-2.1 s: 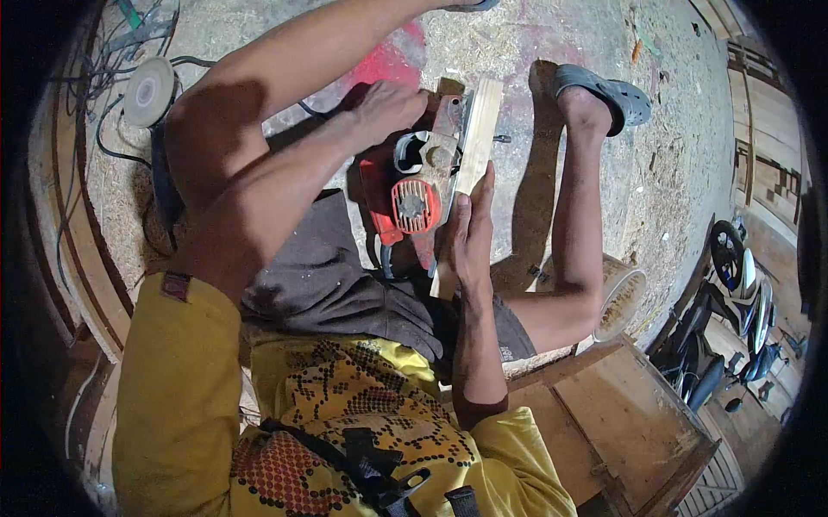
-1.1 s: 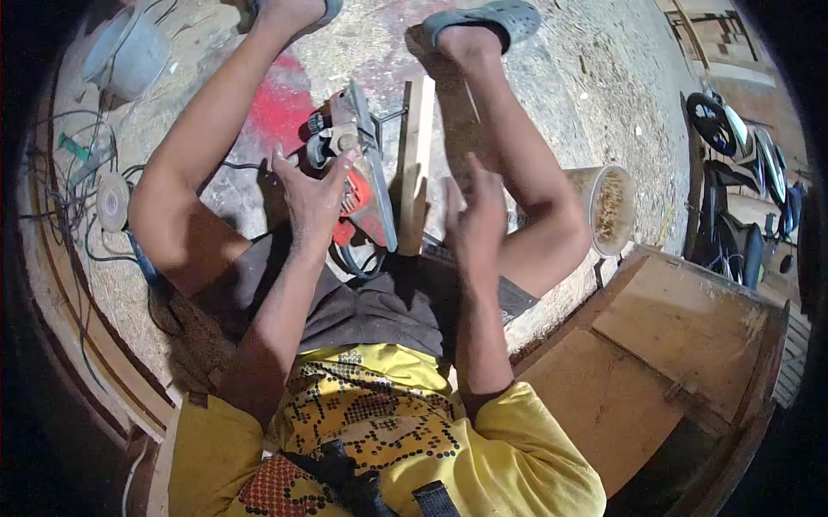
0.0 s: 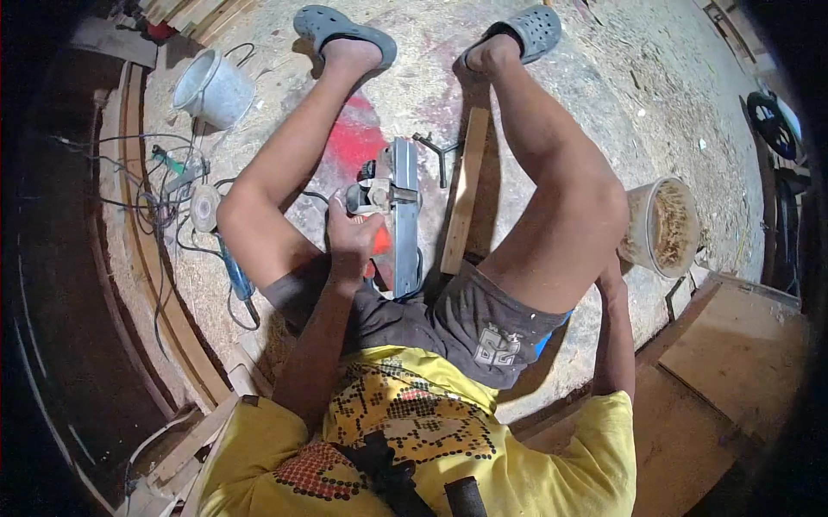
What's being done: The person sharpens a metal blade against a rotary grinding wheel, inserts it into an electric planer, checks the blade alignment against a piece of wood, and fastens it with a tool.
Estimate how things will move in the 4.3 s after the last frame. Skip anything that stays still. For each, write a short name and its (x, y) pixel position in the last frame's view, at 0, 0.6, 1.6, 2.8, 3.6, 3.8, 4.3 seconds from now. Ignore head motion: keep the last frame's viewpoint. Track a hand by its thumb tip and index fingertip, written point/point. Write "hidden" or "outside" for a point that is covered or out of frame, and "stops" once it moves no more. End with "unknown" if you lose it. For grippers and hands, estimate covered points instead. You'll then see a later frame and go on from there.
left hand: (379, 215)/(358, 192) (378, 218)/(352, 192) (382, 218)/(352, 187) (399, 198)/(377, 173) (380, 179)/(371, 168) (381, 179)/(372, 171) (384, 183)/(375, 175)
right hand: (581, 247)/(581, 228) (639, 211)/(645, 200) (413, 116)/(418, 113) (443, 150)/(443, 142) (419, 184)/(419, 178) stops

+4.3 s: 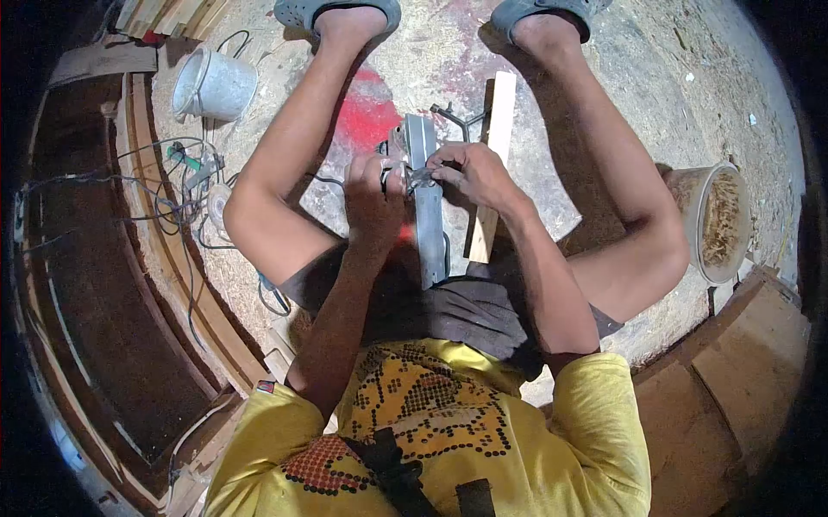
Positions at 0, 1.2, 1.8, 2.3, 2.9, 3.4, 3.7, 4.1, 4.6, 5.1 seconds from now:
left hand: (395, 172)/(385, 163) (407, 180)/(401, 174) (405, 178)/(402, 171) (405, 178)/(399, 172) (402, 168)/(395, 167) (401, 167)/(393, 169) (402, 169)/(394, 167) (406, 178)/(388, 157) stops
right hand: (435, 173)/(435, 163) (445, 178)/(444, 167) (443, 177)/(443, 173) (445, 177)/(444, 170) (439, 181)/(440, 173) (431, 179)/(440, 177) (441, 178)/(447, 179) (418, 180)/(424, 177) stops

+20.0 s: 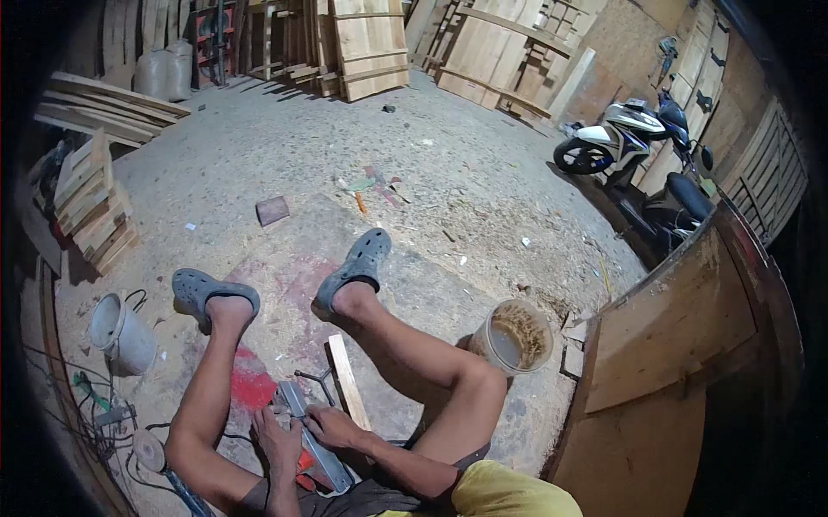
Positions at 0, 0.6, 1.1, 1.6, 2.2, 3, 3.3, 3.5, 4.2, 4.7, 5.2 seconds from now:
pale wooden strip: (348, 390) (348, 390) (348, 390) (348, 390) (348, 390) (348, 390) (348, 390) (348, 390) (348, 390) (351, 399) (344, 413)
left hand: (292, 423)/(276, 414) (293, 424)/(275, 414) (294, 424)/(274, 414) (294, 423)/(273, 413) (295, 423)/(275, 414) (295, 423)/(273, 413) (295, 423)/(273, 414) (295, 424)/(273, 413) (297, 421)/(272, 404) (302, 438)/(289, 417) (302, 442)/(297, 422)
right hand: (304, 419)/(309, 416) (306, 419)/(310, 417) (305, 420)/(310, 418) (306, 418)/(311, 415) (306, 419)/(311, 417) (305, 419)/(311, 417) (305, 419)/(311, 419) (303, 419)/(310, 417) (307, 418)/(311, 411) (347, 411)/(353, 369) (338, 407)/(331, 393)

